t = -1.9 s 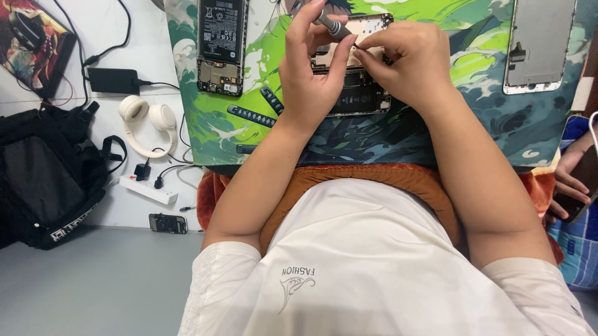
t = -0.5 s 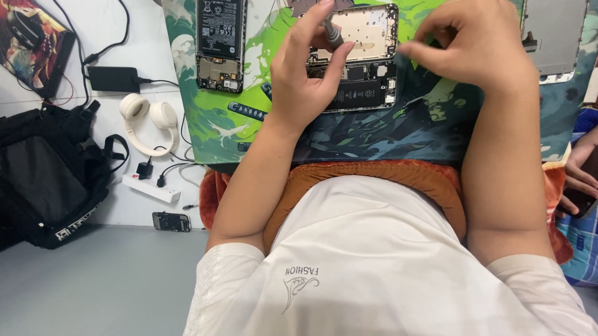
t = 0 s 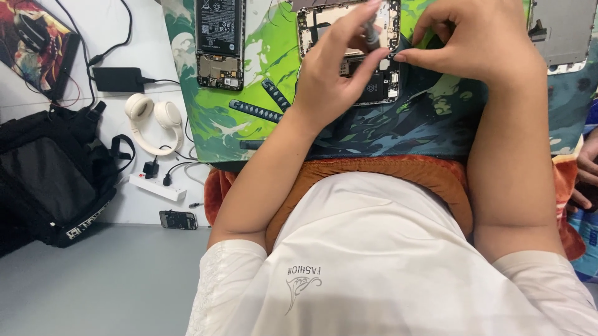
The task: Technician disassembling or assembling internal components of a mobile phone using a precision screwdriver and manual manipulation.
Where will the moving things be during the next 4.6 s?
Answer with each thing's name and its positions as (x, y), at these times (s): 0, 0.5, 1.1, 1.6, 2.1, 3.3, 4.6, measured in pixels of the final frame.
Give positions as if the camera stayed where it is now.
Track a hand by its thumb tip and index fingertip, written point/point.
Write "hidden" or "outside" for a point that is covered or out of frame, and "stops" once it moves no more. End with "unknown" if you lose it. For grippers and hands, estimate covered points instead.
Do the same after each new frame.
grey precision screwdriver: (372, 37) (394, 46) (395, 47) hidden hidden (373, 29) (356, 19)
left hand: (385, 50)/(373, 10) (405, 62)/(403, 23) (407, 63)/(406, 24) (416, 61)/(441, 64) (433, 67)/(424, 68) (375, 44)/(369, 4) (368, 35)/outside
right hand: (401, 51)/(424, 40) (406, 51)/(421, 44) (407, 51)/(421, 44) (419, 51)/(420, 42) (405, 58)/(421, 47) (398, 55)/(418, 45) (373, 41)/(380, 47)

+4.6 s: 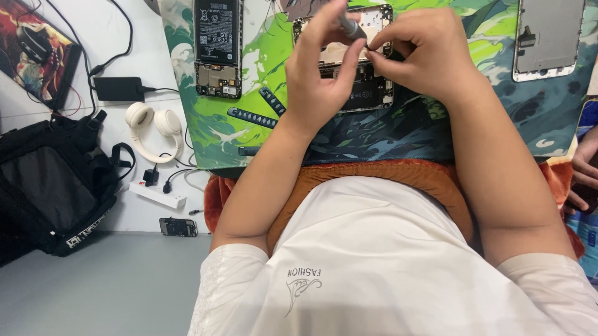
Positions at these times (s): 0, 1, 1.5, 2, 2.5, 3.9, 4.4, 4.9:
grey precision screwdriver: (349, 27) (359, 38) (388, 61) (392, 64) (393, 68) hidden hidden hidden
left hand: (362, 43)/(343, 8) (369, 52)/(357, 19) (395, 74)/(399, 37) (398, 76)/(406, 41) (401, 78)/(410, 45) (416, 92)/(409, 98) (400, 85)/(419, 91) (406, 89)/(420, 96)
right hand: (368, 48)/(374, 54) (412, 37)/(421, 35) (398, 62)/(416, 51) (403, 61)/(428, 50) (409, 56)/(426, 50) (400, 59)/(410, 50) (397, 61)/(417, 49) (398, 60)/(423, 51)

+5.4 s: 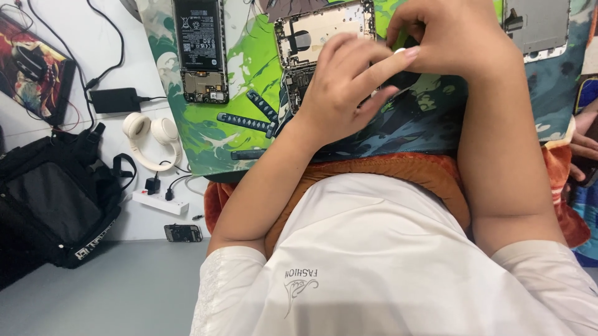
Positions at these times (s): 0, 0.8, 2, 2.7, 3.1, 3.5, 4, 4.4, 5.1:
grey precision screwdriver: hidden (313, 12) (325, 26) (321, 25) (312, 25) (368, 66) (365, 58) (370, 65) (376, 78)
left hand: (396, 81)/(409, 55) (325, 26)/outside (342, 42)/(317, 8) (340, 40)/(303, 2) (331, 40)/(287, 5) (379, 75)/(375, 43) (375, 67)/(374, 32) (381, 75)/(383, 42) (380, 84)/(389, 57)
right hand: (407, 51)/(396, 40) (360, 39)/(368, 44) (348, 43)/(353, 47) (350, 41)/(356, 44) outside/(400, 2) (385, 44)/(401, 39) (380, 53)/(399, 43) (389, 45)/(412, 42) (394, 50)/(400, 43)

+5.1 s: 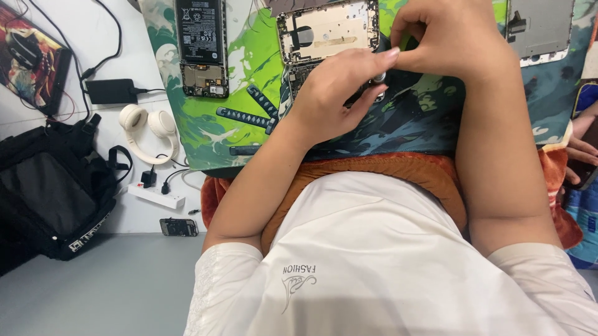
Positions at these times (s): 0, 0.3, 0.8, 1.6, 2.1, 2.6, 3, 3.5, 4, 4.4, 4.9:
grey precision screwdriver: (377, 77) hidden hidden (313, 16) (305, 9) (309, 8) (321, 13) (318, 14) (314, 15) (322, 17) (325, 16)
left hand: (381, 84)/(391, 57) (389, 85)/(396, 86) (388, 90)/(399, 101) (325, 27)/outside (314, 18)/outside (318, 19)/outside (334, 27)/(318, 8) (332, 26)/(308, 3) (327, 26)/outside (335, 30)/outside (338, 31)/outside
right hand: (395, 50)/(401, 43) (382, 53)/(401, 47) (385, 49)/(403, 45) (387, 81)/(407, 59) (384, 101)/(404, 72) (388, 75)/(402, 63) (388, 57)/(394, 53) (341, 35)/(350, 42) (387, 0)/(389, 8) (368, 19)/(369, 23) (349, 41)/(356, 40)

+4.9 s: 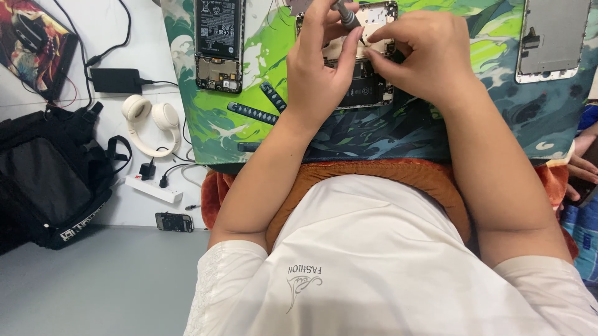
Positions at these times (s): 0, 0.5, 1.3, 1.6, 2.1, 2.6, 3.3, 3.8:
grey precision screwdriver: (348, 18) (349, 18) (352, 31) (389, 82) (392, 84) (392, 84) hidden hidden
left hand: (359, 33)/(343, 0) (363, 35)/(343, 0) (367, 46)/(343, 5) (394, 93)/(400, 68) (396, 95)/(406, 68) (393, 93)/(407, 69) (404, 97)/(402, 98) (405, 97)/(407, 104)
right hand: (366, 45)/(372, 44) (369, 42)/(374, 48) (388, 30)/(391, 29) (398, 53)/(414, 48) (415, 65)/(432, 66) (417, 65)/(432, 64) (394, 71)/(428, 65) (396, 66)/(432, 66)

